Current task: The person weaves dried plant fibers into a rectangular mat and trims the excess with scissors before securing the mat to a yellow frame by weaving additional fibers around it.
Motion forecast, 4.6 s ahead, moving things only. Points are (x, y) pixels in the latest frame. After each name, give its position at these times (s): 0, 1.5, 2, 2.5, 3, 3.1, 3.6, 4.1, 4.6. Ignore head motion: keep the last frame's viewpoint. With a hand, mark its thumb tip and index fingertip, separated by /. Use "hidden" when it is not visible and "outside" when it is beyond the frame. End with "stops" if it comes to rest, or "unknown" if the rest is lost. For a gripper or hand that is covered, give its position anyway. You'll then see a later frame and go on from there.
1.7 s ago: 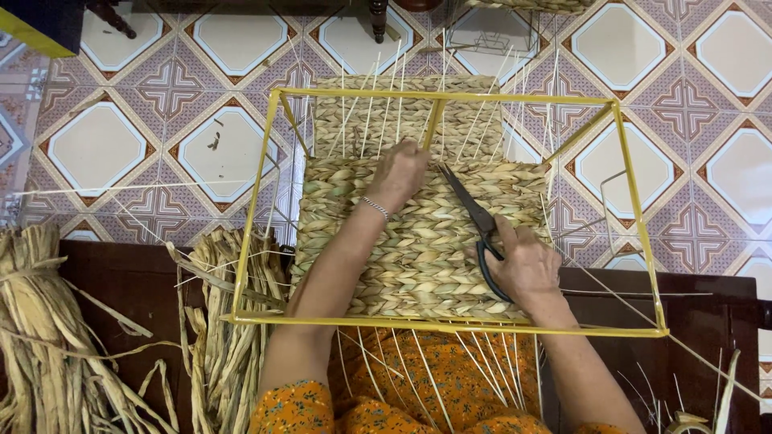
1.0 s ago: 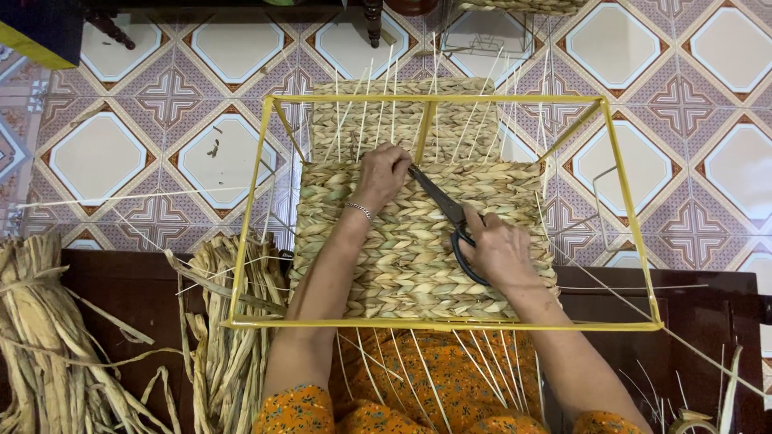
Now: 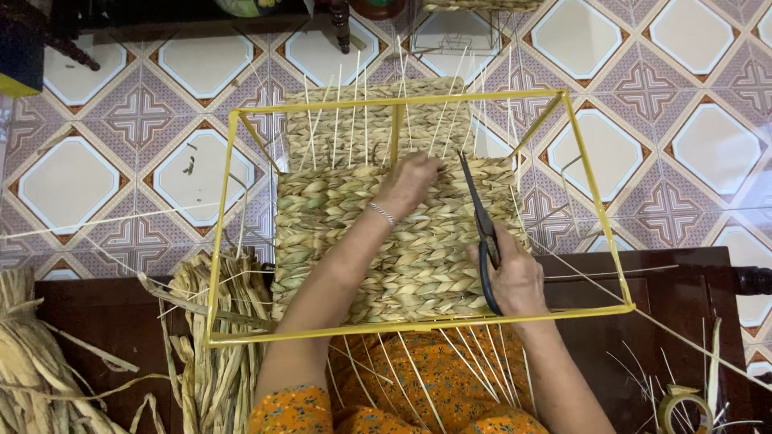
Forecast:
black scissors: (486, 229) (483, 234) (484, 236) (485, 238) (505, 252) (506, 252) (502, 253) (517, 261) (521, 280)
left hand: (420, 171)/(437, 166) (434, 166)/(434, 168) (440, 166)/(443, 168) (430, 175)/(433, 175) (475, 177)/(475, 180) (478, 179)/(475, 183) (480, 182)/(478, 178) (507, 166)/(505, 165) (509, 210)/(508, 203)
right hand: (469, 248)/(493, 223) (474, 257)/(500, 230) (476, 260)/(501, 230) (473, 258)/(501, 232) (525, 252)/(485, 255) (531, 254)/(483, 256) (539, 253)/(478, 256) (549, 266)/(492, 263) (554, 287)/(494, 282)

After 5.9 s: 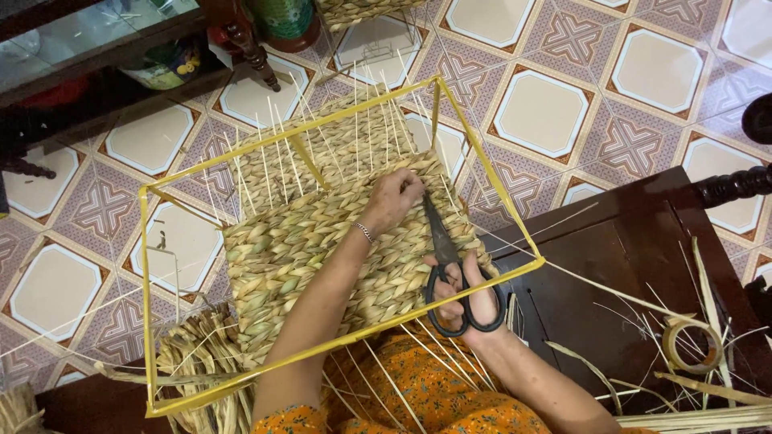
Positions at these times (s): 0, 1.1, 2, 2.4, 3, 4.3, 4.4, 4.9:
yellow basket frame with woven mat: (350, 251) (342, 254) (346, 233) (338, 237) (354, 229) (335, 243) (334, 241) (345, 237)
black scissors: (446, 254) (455, 262) (426, 265) (336, 249) (334, 251) (328, 250) stops
left hand: (420, 184)/(419, 190) (435, 191)/(430, 192) (346, 235)/(350, 235) (288, 313)/(286, 315) (250, 250)/(248, 246) (235, 248)/(232, 249) (234, 244)/(232, 246) (258, 239)/(254, 239)
right hand: (474, 252)/(425, 261) (490, 260)/(434, 268) (436, 267)/(423, 279) (347, 279)/(342, 236) (356, 273)/(337, 236) (349, 270)/(328, 235) (347, 269)/(327, 234) (341, 275)/(329, 234)

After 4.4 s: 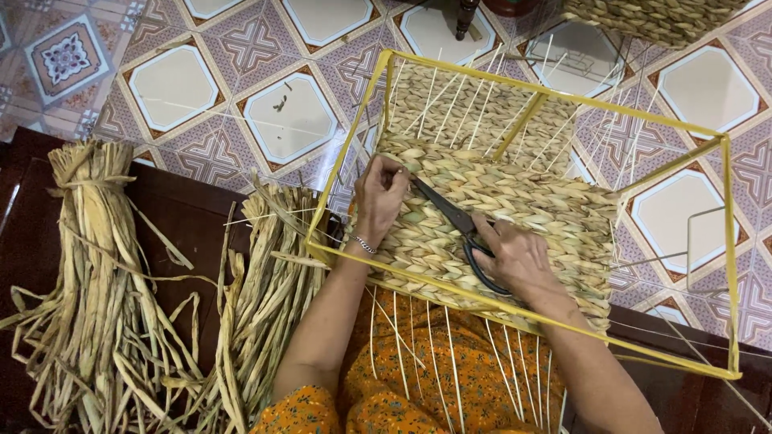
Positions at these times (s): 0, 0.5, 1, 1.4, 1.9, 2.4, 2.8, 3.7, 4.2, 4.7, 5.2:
yellow basket frame with woven mat: (489, 227) (491, 229) (488, 229) (489, 234) (485, 232) (489, 233) (486, 231) (471, 218) (450, 213) (454, 211) (450, 220)
black scissors: (464, 225) (470, 228) (466, 230) (464, 226) (489, 229) (478, 227) (487, 208) (475, 237) (465, 278) stops
left hand: (402, 171)/(399, 171) (417, 180)/(410, 177) (412, 170)/(412, 167) (412, 169)/(412, 166) (408, 173)/(416, 173) (412, 178)/(417, 180) (407, 184)/(411, 188) (360, 252)/(372, 227) (337, 289)/(331, 278) (329, 286)/(343, 283) (318, 269)/(301, 246)
right hand: (472, 255)/(477, 216) (468, 257)/(479, 217) (470, 259)/(475, 218) (465, 254)/(475, 216) (480, 257)/(500, 218) (472, 257)/(486, 218) (476, 234)/(496, 201) (479, 265)/(488, 227) (482, 306)/(479, 264) (490, 307)/(475, 259) (497, 289)/(489, 264)

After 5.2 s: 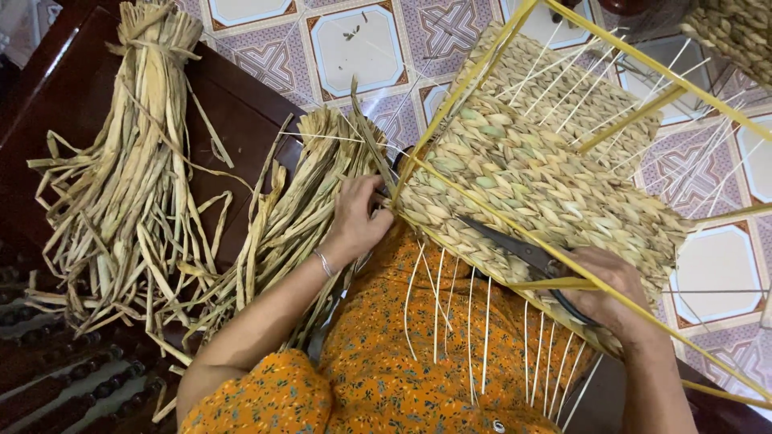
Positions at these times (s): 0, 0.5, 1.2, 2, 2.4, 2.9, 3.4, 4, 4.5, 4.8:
yellow basket frame with woven mat: (543, 203) (558, 211) (573, 215) (581, 230) (615, 199) (627, 164) (613, 151) (659, 140) (692, 124) (711, 120)
black scissors: (543, 263) (572, 271) outside outside (586, 428) (586, 428) hidden hidden hidden hidden
left hand: (386, 208)/(377, 180) (388, 198)/(386, 190) (428, 200)/(427, 189) (429, 213)/(433, 210) (458, 169)/(454, 170) (494, 110)/(481, 120) (502, 89)/(488, 111) (666, 220)/(705, 179) outside outside
right hand: (563, 287)/(563, 260) (574, 299)/(582, 259) outside (610, 412)/(621, 420) (717, 336)/(708, 316) (753, 258)/(734, 250) (765, 209)/(755, 214) outside (771, 197)/outside (761, 217)/outside

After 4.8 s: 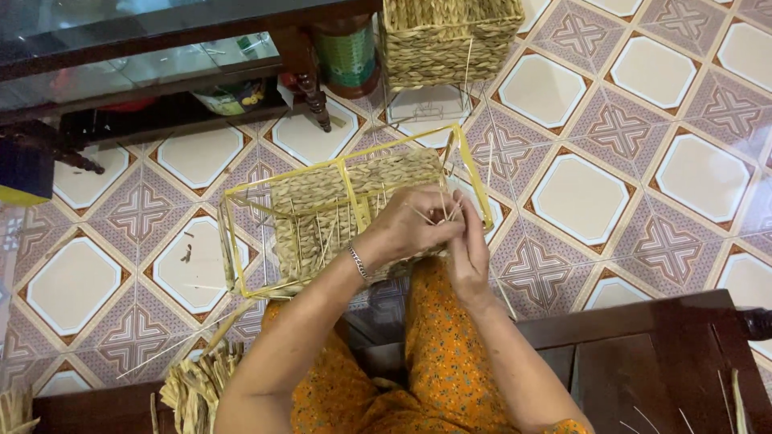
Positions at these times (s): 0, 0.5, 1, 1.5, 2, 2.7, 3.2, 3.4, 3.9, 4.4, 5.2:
yellow basket frame with woven mat: (356, 217) (360, 224) (361, 235) (359, 232) (362, 229) (361, 228) (353, 229) (353, 229) (360, 225) (355, 226) (353, 229)
left hand: (460, 229)/(458, 217) (442, 234)/(440, 234) (413, 276)/(413, 274) (408, 290)/(415, 275) (406, 257)/(437, 248) (428, 252)/(421, 249) (401, 225)/(401, 209) (400, 205)/(398, 198) (410, 259)/(403, 238) (396, 262)/(389, 256) (418, 259)/(414, 255)
right hand: (455, 234)/(462, 198) (446, 242)/(453, 236) (436, 273)/(440, 270) (439, 270)/(446, 269) (450, 261)/(453, 268) (486, 249)/(487, 239) (466, 266)/(480, 221) (461, 264)/(469, 230) (470, 258)/(486, 226) (478, 237)/(481, 235) (457, 249)/(455, 231)

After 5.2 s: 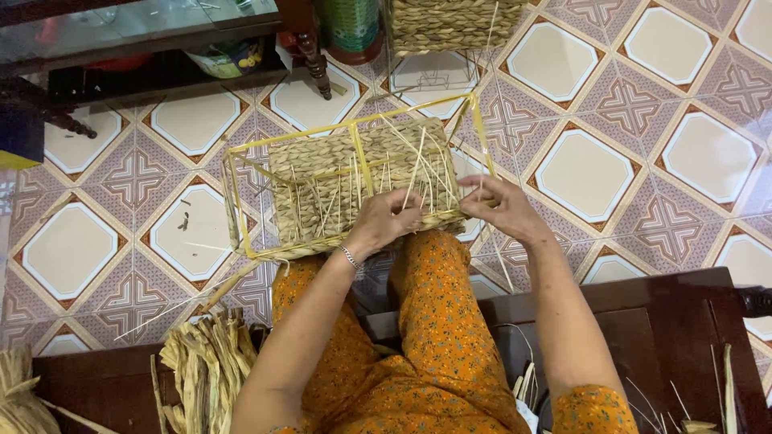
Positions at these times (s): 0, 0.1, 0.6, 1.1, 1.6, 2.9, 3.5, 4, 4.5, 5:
yellow basket frame with woven mat: (359, 184) (361, 183) (364, 186) (368, 185) (371, 182) (359, 176) (367, 177) (378, 175) (376, 172) (383, 174)
left hand: (424, 215)/(419, 212) (419, 207)/(411, 213) (406, 186)/(406, 182) (328, 302)/(322, 292) (322, 220)/(321, 206) (333, 213)/(324, 214) (302, 236)/(298, 238) (314, 253)/(309, 253) (313, 230)/(313, 223) (335, 239)/(344, 231)
right hand: (463, 207)/(461, 190) (459, 203)/(458, 196) (470, 198)/(477, 181) (391, 258)/(388, 215) (347, 214)/(342, 211) (330, 225)/(336, 197) (321, 237)/(323, 235) (329, 242)/(336, 240) (340, 236)/(345, 239) (346, 237)/(353, 240)

